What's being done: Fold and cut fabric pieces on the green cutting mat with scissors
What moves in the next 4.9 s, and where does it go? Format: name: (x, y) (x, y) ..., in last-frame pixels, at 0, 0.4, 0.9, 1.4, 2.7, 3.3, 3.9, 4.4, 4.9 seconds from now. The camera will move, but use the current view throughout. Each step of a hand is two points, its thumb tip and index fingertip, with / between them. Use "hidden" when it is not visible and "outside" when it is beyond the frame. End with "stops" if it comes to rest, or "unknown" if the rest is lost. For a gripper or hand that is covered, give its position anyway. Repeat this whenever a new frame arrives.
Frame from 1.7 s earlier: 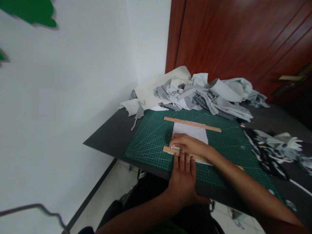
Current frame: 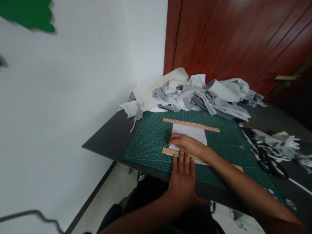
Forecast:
right hand: (177, 145)/(169, 148) (177, 145)/(169, 150) (177, 145)/(169, 151) (172, 144)/(170, 147) (171, 145)/(170, 149) (171, 142)/(171, 147) (174, 131)/(176, 134) (204, 129)/(203, 130) (210, 142)/(209, 143)

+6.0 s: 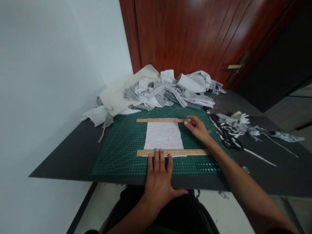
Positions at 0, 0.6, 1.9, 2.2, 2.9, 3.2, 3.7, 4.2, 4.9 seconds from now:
light gray fabric square: (163, 137) (163, 137) (157, 141) (161, 147) (159, 146) (161, 145) (162, 141) (165, 151) (169, 164)
wide wooden ruler: (174, 153) (174, 153) (166, 158) (170, 142) (173, 140) (176, 136) (177, 129) (178, 123) (153, 165)
narrow wooden ruler: (163, 120) (162, 121) (177, 118) stops
left hand: (188, 193)/(170, 155) (189, 195)/(170, 156) (164, 167)/(157, 154) (160, 162)/(156, 158) (158, 157)/(152, 158) (156, 155)/(154, 154) (157, 157)/(153, 157) (162, 171)/(160, 166) (161, 165)/(162, 160)
right hand: (183, 123)/(185, 120) (185, 125)/(184, 119) (164, 162)/(165, 153) (172, 144)/(170, 143) (174, 142)/(178, 143) (177, 136)/(181, 135) (179, 132)/(187, 132) (179, 130)/(184, 134) (169, 158)/(170, 160)

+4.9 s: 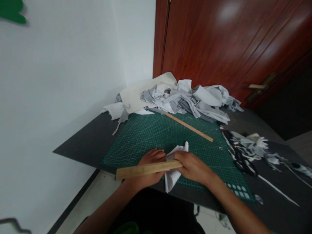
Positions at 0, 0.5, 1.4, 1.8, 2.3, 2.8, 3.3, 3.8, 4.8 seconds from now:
light gray fabric square: (175, 170) (180, 173) (174, 164) (173, 163) (171, 164) (170, 165) (168, 169) (168, 164) (160, 162)
wide wooden ruler: (159, 167) (178, 162) (180, 151) (183, 148) (180, 151) (181, 155) (178, 152) (170, 149) (164, 146)
left hand: (167, 169)/(169, 164) (165, 171)/(176, 168) (162, 159)/(163, 154) (160, 158)/(160, 147) (157, 153)/(157, 147) (156, 153)/(157, 145) (158, 157)/(164, 149) (160, 153)/(154, 152) (152, 151)/(154, 148)
right hand: (176, 164)/(177, 166) (192, 164)/(192, 159) (186, 159)/(188, 157) (186, 154)/(189, 153) (185, 153)/(186, 157) (189, 155)/(191, 156) (168, 166)/(172, 163) (186, 152)/(185, 149) (187, 147)/(187, 145)

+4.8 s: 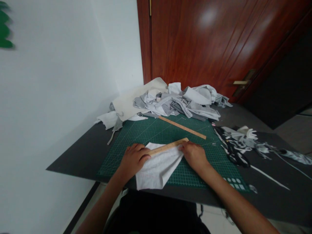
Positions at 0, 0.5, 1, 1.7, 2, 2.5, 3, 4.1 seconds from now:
left hand: (148, 156)/(150, 152) (147, 156)/(150, 153) (147, 157)/(149, 154) (147, 159)/(150, 153) (146, 159)/(150, 153) (146, 158)/(149, 153) (145, 157)/(147, 155) (144, 156)/(141, 154)
right hand: (182, 148)/(182, 146) (183, 145)/(188, 138) (185, 146)/(188, 139) (185, 156)/(186, 151) (185, 154)/(185, 153) (186, 154)/(181, 149) (186, 155)/(185, 150) (184, 148)/(181, 144)

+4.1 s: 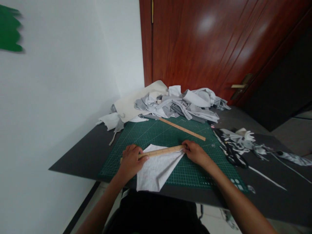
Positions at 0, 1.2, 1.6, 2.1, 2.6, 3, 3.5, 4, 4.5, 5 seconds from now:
light gray fabric square: (157, 167) (157, 167) (157, 166) (154, 166) (158, 166) (157, 166) (159, 176) (159, 174) stops
wide wooden ruler: (155, 153) (153, 155) (156, 155) (163, 152) (164, 152) (164, 152) (166, 159) (169, 155) (168, 153) (173, 153)
left hand: (145, 157)/(143, 155) (145, 159)/(145, 157) (144, 159)/(146, 151) (142, 156)/(144, 150) (141, 155)/(143, 151) (141, 154)/(143, 150) (146, 165)/(149, 157) (144, 158)/(144, 152) (141, 156)/(144, 150) (139, 154)/(141, 149)
right hand: (184, 150)/(182, 146) (180, 146)/(176, 142) (180, 154)/(181, 153) (169, 159)/(168, 159) (181, 158)/(183, 159) (180, 154)/(176, 151) (180, 158)/(180, 158) (181, 156)/(183, 156) (177, 154)/(182, 155) (177, 154)/(176, 155)

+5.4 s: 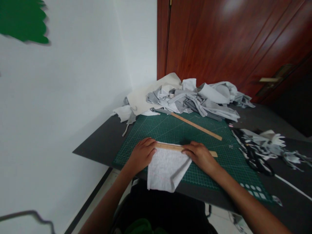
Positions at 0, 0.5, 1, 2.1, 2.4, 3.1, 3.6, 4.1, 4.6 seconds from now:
left hand: (154, 149)/(158, 143) (153, 146)/(156, 145) (153, 147)/(155, 145) (152, 149)/(155, 149) (153, 149)/(155, 149) (152, 149)/(152, 150) (152, 149)/(155, 147) (153, 149)/(156, 149) (153, 149)/(154, 151)
right hand: (184, 151)/(181, 150) (197, 152)/(195, 149) (194, 148)/(192, 150) (196, 155)/(198, 155) (196, 155)/(199, 155) (198, 155)/(197, 154) (199, 155)/(194, 153) (198, 156)/(197, 156) (198, 156)/(199, 155)

